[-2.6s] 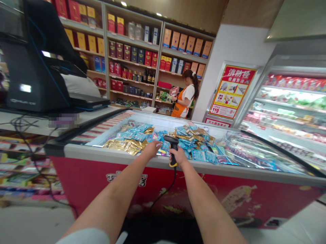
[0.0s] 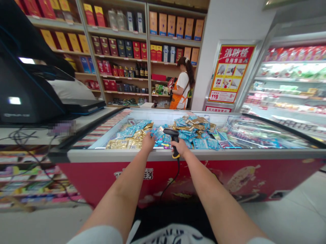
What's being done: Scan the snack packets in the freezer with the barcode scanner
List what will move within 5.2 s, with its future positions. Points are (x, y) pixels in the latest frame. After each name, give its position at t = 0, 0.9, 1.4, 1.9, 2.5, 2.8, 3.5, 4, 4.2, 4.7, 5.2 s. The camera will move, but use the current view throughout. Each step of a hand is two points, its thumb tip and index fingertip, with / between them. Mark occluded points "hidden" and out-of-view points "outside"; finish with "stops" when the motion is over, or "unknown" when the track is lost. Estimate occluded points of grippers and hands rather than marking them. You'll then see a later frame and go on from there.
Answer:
blue snack packet: (157, 133) (157, 130) (157, 131) (162, 138) hidden hidden hidden hidden hidden hidden hidden
gold snack packet: hidden hidden hidden hidden (142, 141) (144, 140) (146, 130) (145, 131) (145, 130) hidden hidden
left hand: (155, 136)/(154, 134) (153, 136)/(153, 135) (154, 135)/(153, 133) (160, 141)/(162, 136) (142, 144)/(142, 136) (140, 145)/(140, 140) (150, 134)/(146, 133) stops

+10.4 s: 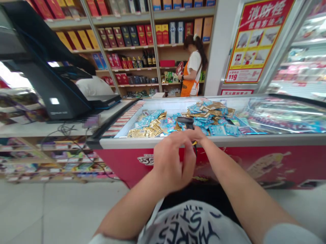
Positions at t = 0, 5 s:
left hand: (186, 149)/(193, 138) (148, 127)/(145, 119)

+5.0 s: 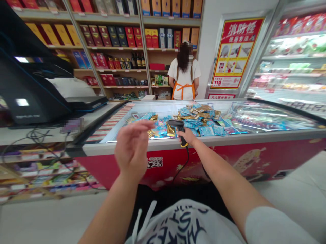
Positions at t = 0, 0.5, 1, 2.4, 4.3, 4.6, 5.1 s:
black and yellow barcode scanner: (180, 128) (180, 128) (180, 129) (191, 125) (186, 126) (177, 124) (168, 114)
blue snack packet: hidden (127, 132) (162, 128) (166, 119) hidden hidden hidden
blue snack packet: hidden hidden hidden hidden hidden (159, 123) (155, 114)
left hand: (141, 131)/(137, 122) (131, 137)/(122, 137) (159, 128)/(158, 129) (163, 121)/(159, 118) unknown
right hand: (177, 133)/(178, 133) (177, 134)/(178, 133) (177, 133)/(178, 133) (187, 127)/(187, 127) (183, 128)/(182, 128) (175, 126)/(174, 127) (166, 113)/(166, 115)

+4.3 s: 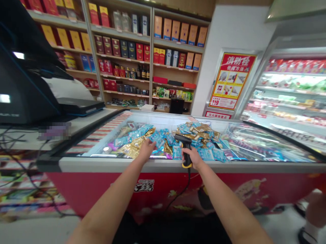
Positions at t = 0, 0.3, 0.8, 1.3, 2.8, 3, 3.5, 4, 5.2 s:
black and yellow barcode scanner: (186, 146) (177, 143) (167, 131) (169, 131) (172, 128) (172, 128) (171, 128) (174, 140) (179, 149)
blue snack packet: hidden (156, 139) (154, 127) (156, 125) hidden hidden hidden hidden hidden
blue snack packet: hidden hidden hidden hidden (142, 128) (146, 126) (150, 129) (155, 141) (161, 141)
right hand: (182, 149)/(181, 148) (173, 146)/(172, 146) (166, 129)/(165, 131) (168, 130)/(167, 132) (172, 127)/(169, 131) (171, 127)/(169, 130) (171, 127)/(168, 130) (172, 140)/(170, 145) (178, 150)/(178, 153)

